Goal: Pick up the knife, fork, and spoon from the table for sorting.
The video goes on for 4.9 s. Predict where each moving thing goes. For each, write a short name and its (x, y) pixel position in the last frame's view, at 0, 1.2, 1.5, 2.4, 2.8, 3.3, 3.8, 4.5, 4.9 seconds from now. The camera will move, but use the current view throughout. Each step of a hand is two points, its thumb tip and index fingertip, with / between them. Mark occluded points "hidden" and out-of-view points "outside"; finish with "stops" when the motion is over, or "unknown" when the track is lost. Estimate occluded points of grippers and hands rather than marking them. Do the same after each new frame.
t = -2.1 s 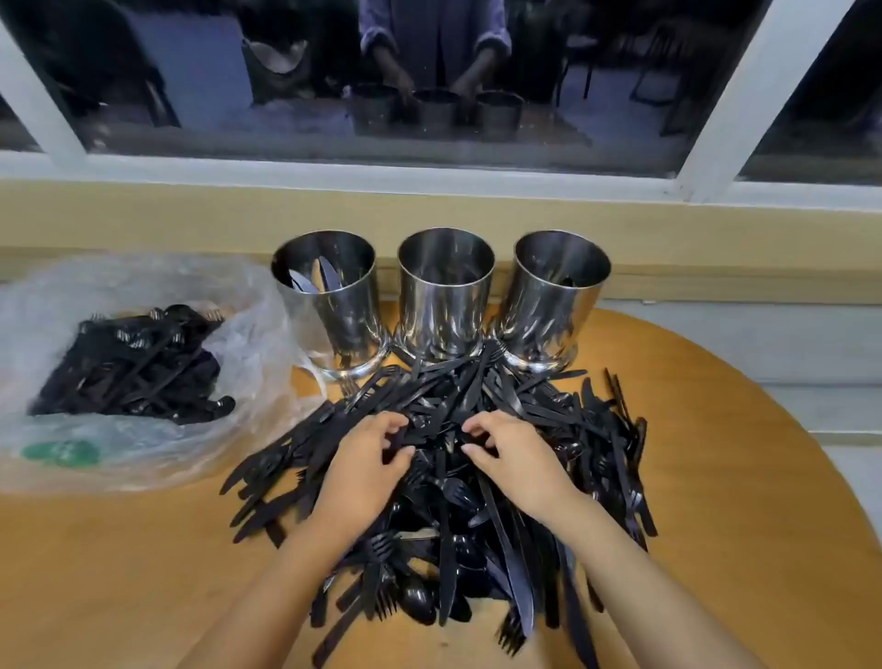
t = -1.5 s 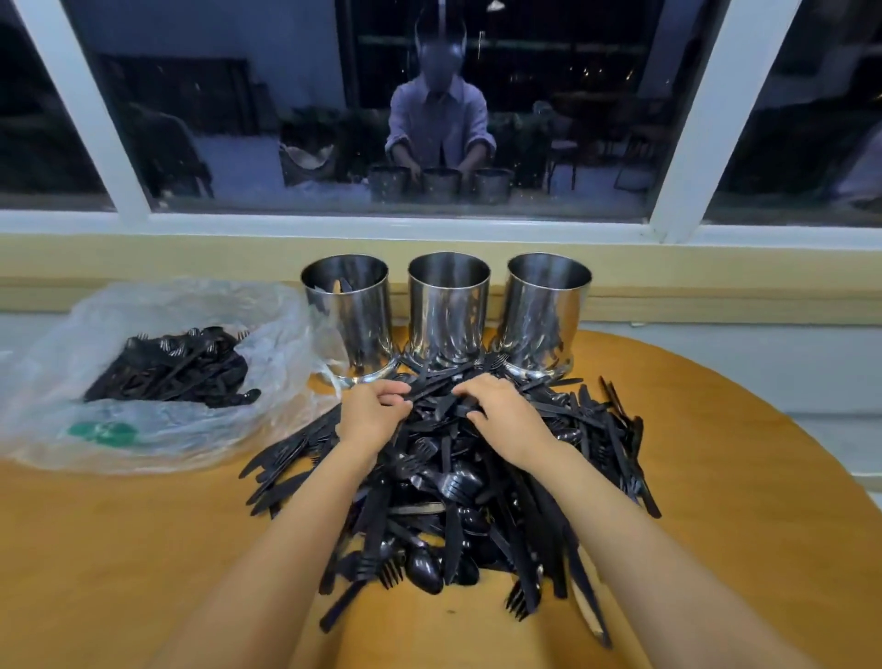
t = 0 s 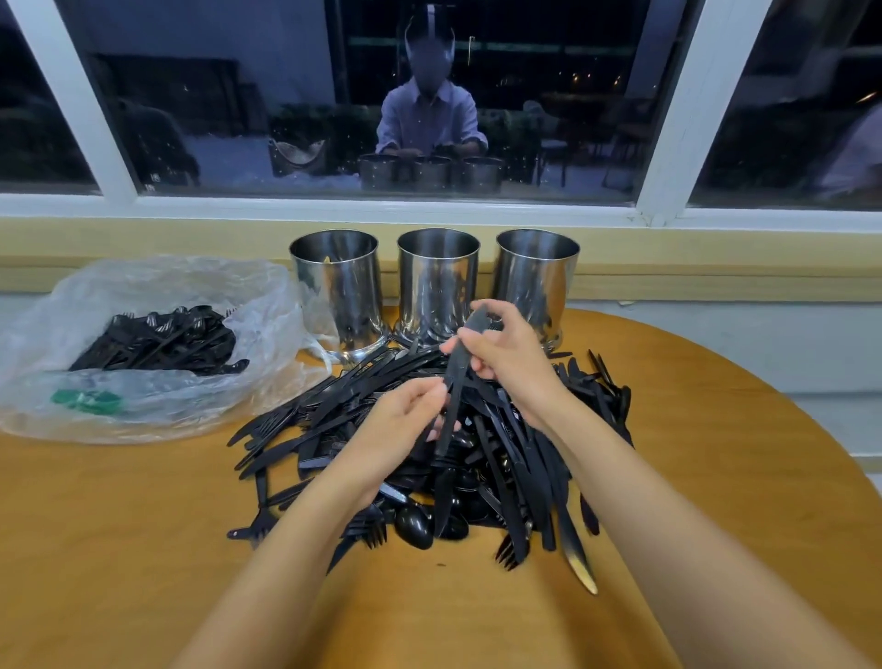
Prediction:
bunch of black plastic cutlery: (458, 375) (348, 352) (425, 358) (367, 362) (353, 361) (380, 367) (425, 401) (404, 412) (404, 410)
black plastic knife: hidden (463, 339) (440, 375) hidden hidden hidden hidden hidden hidden
black plastic knife: hidden hidden hidden hidden (428, 351) (421, 383) (440, 384) hidden hidden
left hand: (441, 387)/(459, 385) (355, 356)/(379, 350) (427, 357)/(453, 376) (381, 367)/(395, 368) (366, 368)/(383, 366) (386, 364)/(412, 385) (443, 394)/(458, 420) (416, 407)/(441, 413) (425, 414)/(445, 417)
right hand: (463, 331)/(468, 305) (536, 297)/(535, 291) (444, 308)/(438, 305) (450, 379)/(449, 363) (469, 342)/(464, 336) (452, 356)/(456, 355) (440, 354)/(461, 343) (501, 422)/(512, 404) (533, 351)/(534, 357)

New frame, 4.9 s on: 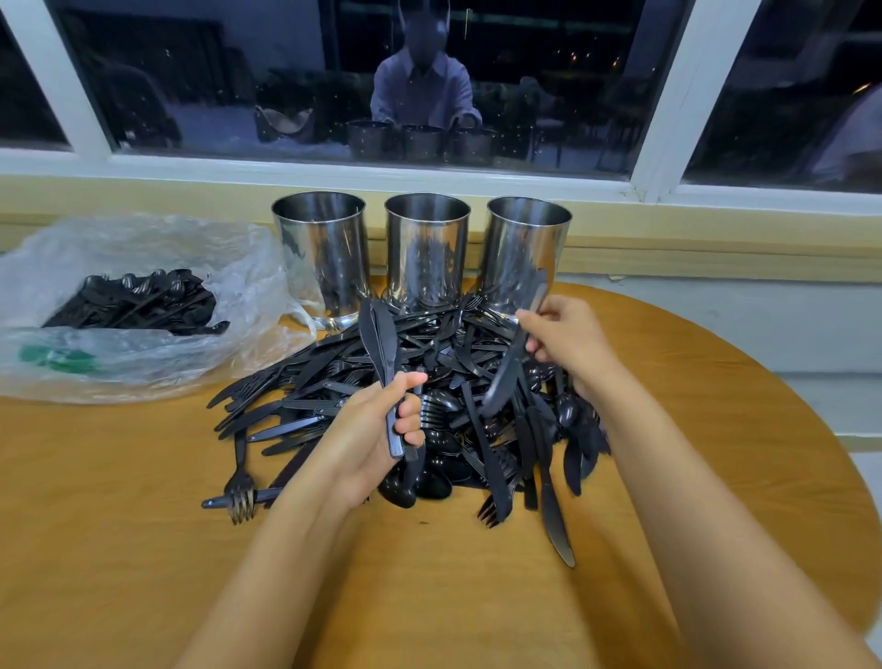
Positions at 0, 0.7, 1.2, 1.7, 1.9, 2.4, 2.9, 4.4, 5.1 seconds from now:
bunch of black plastic cutlery: (387, 370) (349, 357) (380, 361) (403, 370) (402, 371) (398, 373) (409, 358) (346, 367) (405, 397)
black plastic knife: (514, 352) (420, 394) (398, 377) hidden hidden hidden hidden hidden hidden
black plastic knife: hidden hidden hidden hidden (527, 414) (531, 325) (466, 362) hidden hidden
black plastic spoon: hidden hidden hidden hidden hidden hidden hidden (459, 354) (395, 406)
left hand: (409, 373)/(430, 378) (395, 361)/(385, 386) (403, 356)/(426, 389) (417, 370)/(435, 379) (418, 374)/(436, 383) (421, 369)/(434, 381) (452, 351)/(447, 365) (361, 345)/(379, 361) (441, 386)/(459, 391)
right hand: (521, 314)/(521, 321) (478, 420)/(470, 416) (438, 417)/(437, 418) (500, 374)/(527, 360) (503, 372)/(519, 354) (550, 300)/(555, 296) (503, 368)/(504, 367) (511, 336)/(498, 331) (398, 322)/(402, 292)

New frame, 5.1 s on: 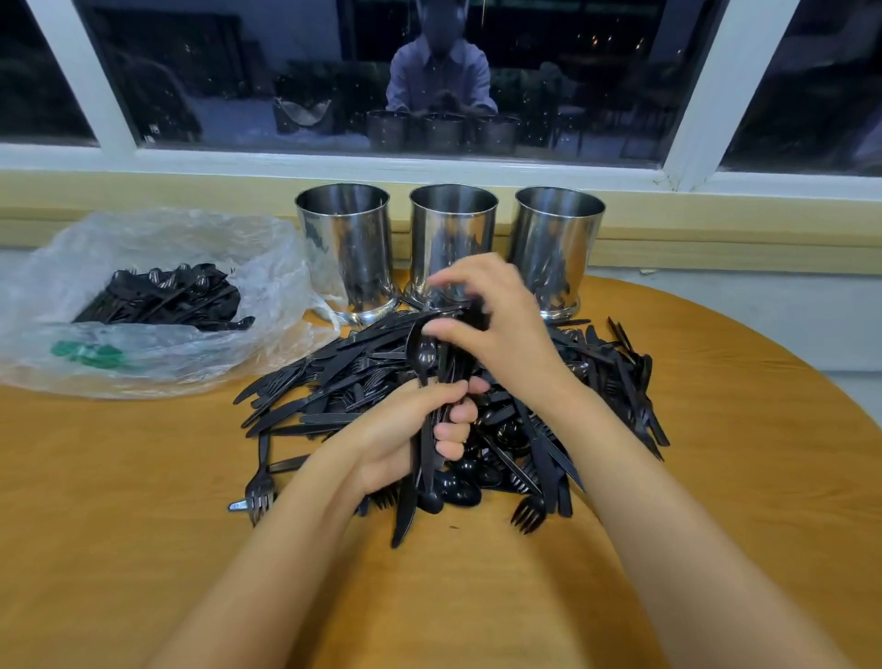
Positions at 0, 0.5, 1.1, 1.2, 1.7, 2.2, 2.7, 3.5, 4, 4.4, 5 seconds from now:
bunch of black plastic cutlery: (436, 397) (445, 394) (377, 341) (374, 344) (358, 352) (380, 355) (394, 389) (345, 349) (347, 349) (349, 350) (395, 371)
black plastic spoon: hidden hidden hidden hidden hidden (462, 363) (406, 382) hidden hidden hidden hidden
black plastic fork: hidden hidden hidden hidden hidden hidden hidden hidden hidden (494, 326) (419, 364)
left hand: (473, 387)/(492, 392) (474, 381)/(498, 394) (389, 329)/(411, 326) (383, 329)/(406, 327) (372, 343)/(388, 342) (385, 344)/(409, 358) (395, 342)/(443, 375) (365, 341)/(381, 342) (368, 341)/(384, 342) (374, 341)/(391, 342) (403, 352)/(437, 362)
right hand: (429, 320)/(433, 289) (446, 338)/(446, 349) (470, 338)/(463, 336) (472, 365)/(466, 365) (462, 388)/(459, 369) (508, 321)/(498, 316) (399, 327)/(401, 316) (461, 422)/(460, 400) (477, 365)/(469, 363) (522, 306)/(526, 300) (410, 308)/(409, 300)

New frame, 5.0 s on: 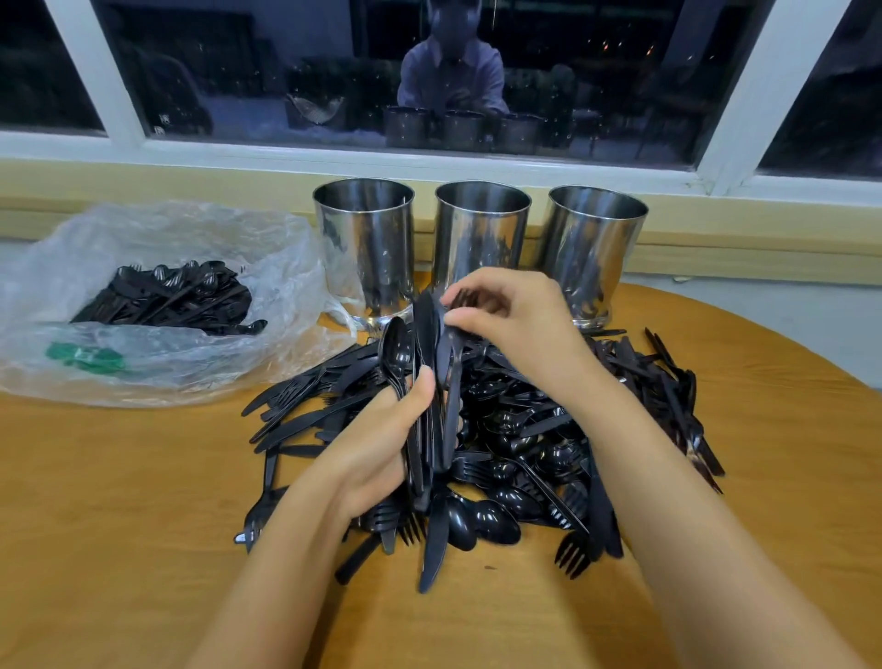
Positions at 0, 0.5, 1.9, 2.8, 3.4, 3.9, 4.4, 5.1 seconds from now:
bunch of black plastic cutlery: (425, 386) (424, 401) (440, 400) (423, 379) (384, 371) (388, 376) (421, 393) (406, 386)
black plastic fork: (453, 379) (440, 398) hidden hidden hidden hidden hidden hidden
black plastic spoon: hidden hidden hidden hidden hidden (519, 354) (453, 384) hidden
left hand: (436, 366)/(470, 377) (460, 384)/(480, 380) (469, 389)/(494, 390) (435, 368)/(462, 358) (395, 356)/(417, 344) (401, 360)/(423, 349) (431, 362)/(468, 380) (435, 370)/(454, 361)
right hand: (444, 316)/(444, 307) (437, 314)/(447, 286) (446, 312)/(465, 279) (468, 314)/(468, 313) (494, 417)/(482, 396) (546, 327)/(564, 305) (457, 320)/(457, 312) (458, 333)/(458, 299)

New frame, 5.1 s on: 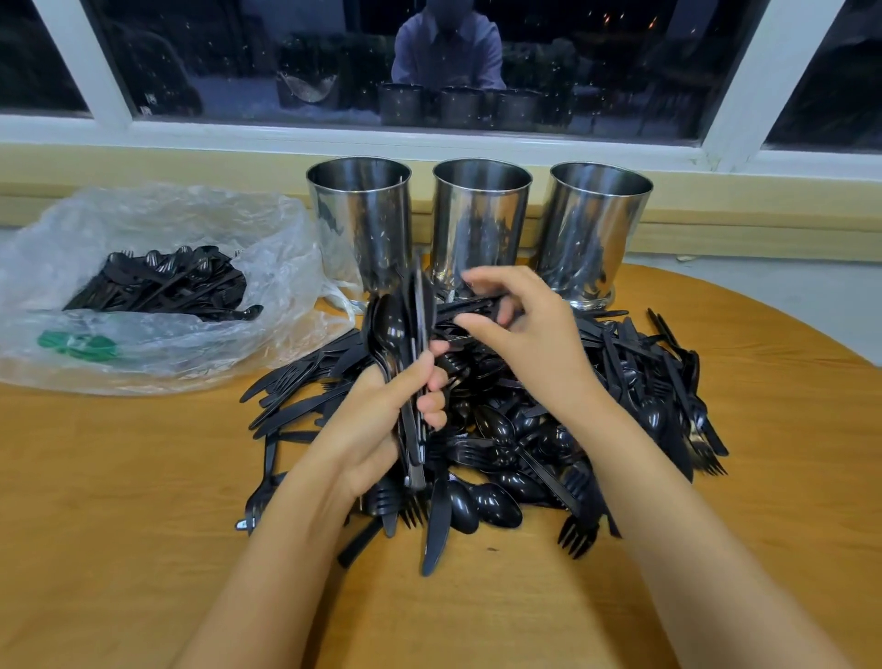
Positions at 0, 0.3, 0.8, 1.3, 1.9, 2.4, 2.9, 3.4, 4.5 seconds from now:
bunch of black plastic cutlery: (407, 370) (391, 360) (401, 367) (416, 384) (358, 328) (497, 425) (423, 431) (415, 420) (447, 373)
black plastic spoon: (521, 452) (525, 454) (521, 351) (431, 383) hidden hidden hidden hidden hidden
black plastic fork: hidden hidden hidden hidden hidden (609, 531) (605, 537) (585, 446) (478, 373)
left hand: (436, 353)/(455, 344) (416, 345)/(432, 334) (428, 349)/(444, 342) (432, 341)/(470, 354) (392, 320)/(403, 304) (522, 474)/(520, 486) (467, 423)/(478, 404) (452, 396)/(463, 387) (468, 342)/(500, 361)
right hand: (459, 315)/(459, 280) (488, 426)/(492, 406) (536, 291)/(537, 282) (429, 313)/(436, 306) (491, 374)/(489, 375) (559, 421)/(558, 429) (547, 546)/(541, 521) (586, 382)/(573, 394) (468, 314)/(479, 308)

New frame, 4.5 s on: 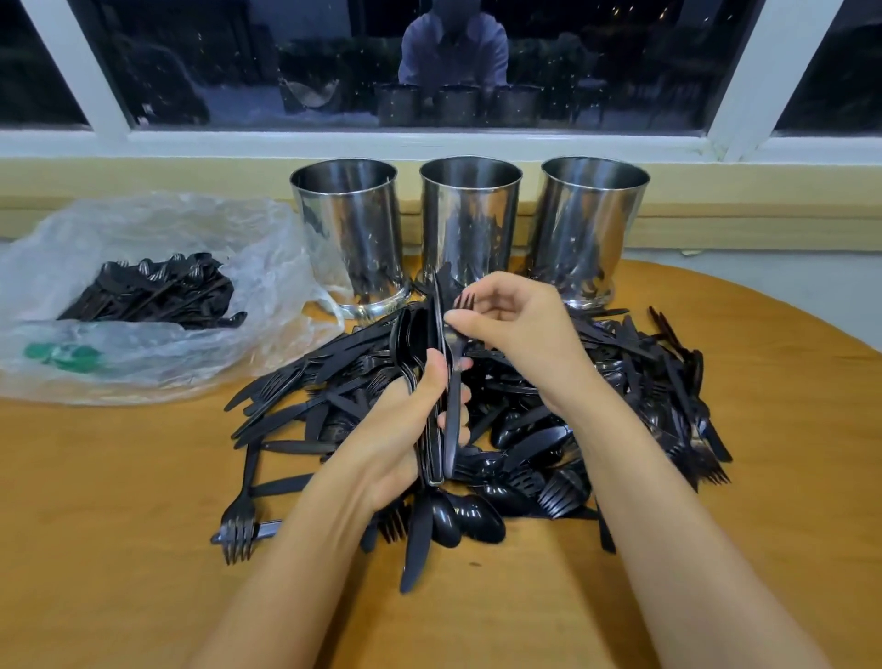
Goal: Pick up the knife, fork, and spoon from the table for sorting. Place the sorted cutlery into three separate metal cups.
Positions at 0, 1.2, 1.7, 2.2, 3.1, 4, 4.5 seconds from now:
bunch of black plastic cutlery: (426, 379) (394, 368) (413, 376) (458, 397) (457, 333) (364, 267) (367, 283)
black plastic fork: hidden hidden (520, 381) (491, 408) (481, 365) (387, 295) (388, 298)
left hand: (445, 346)/(483, 365) (430, 356)/(436, 344) (449, 365)/(460, 372) (495, 407)/(505, 419) (499, 368)/(499, 379) (400, 292)/(401, 294) (394, 295)/(413, 280)
right hand: (447, 317)/(457, 311) (558, 459)/(537, 444) (519, 323)/(535, 335) (485, 351)/(493, 359) (472, 229)/(464, 264) (364, 217)/(376, 231) (374, 205)/(373, 232)

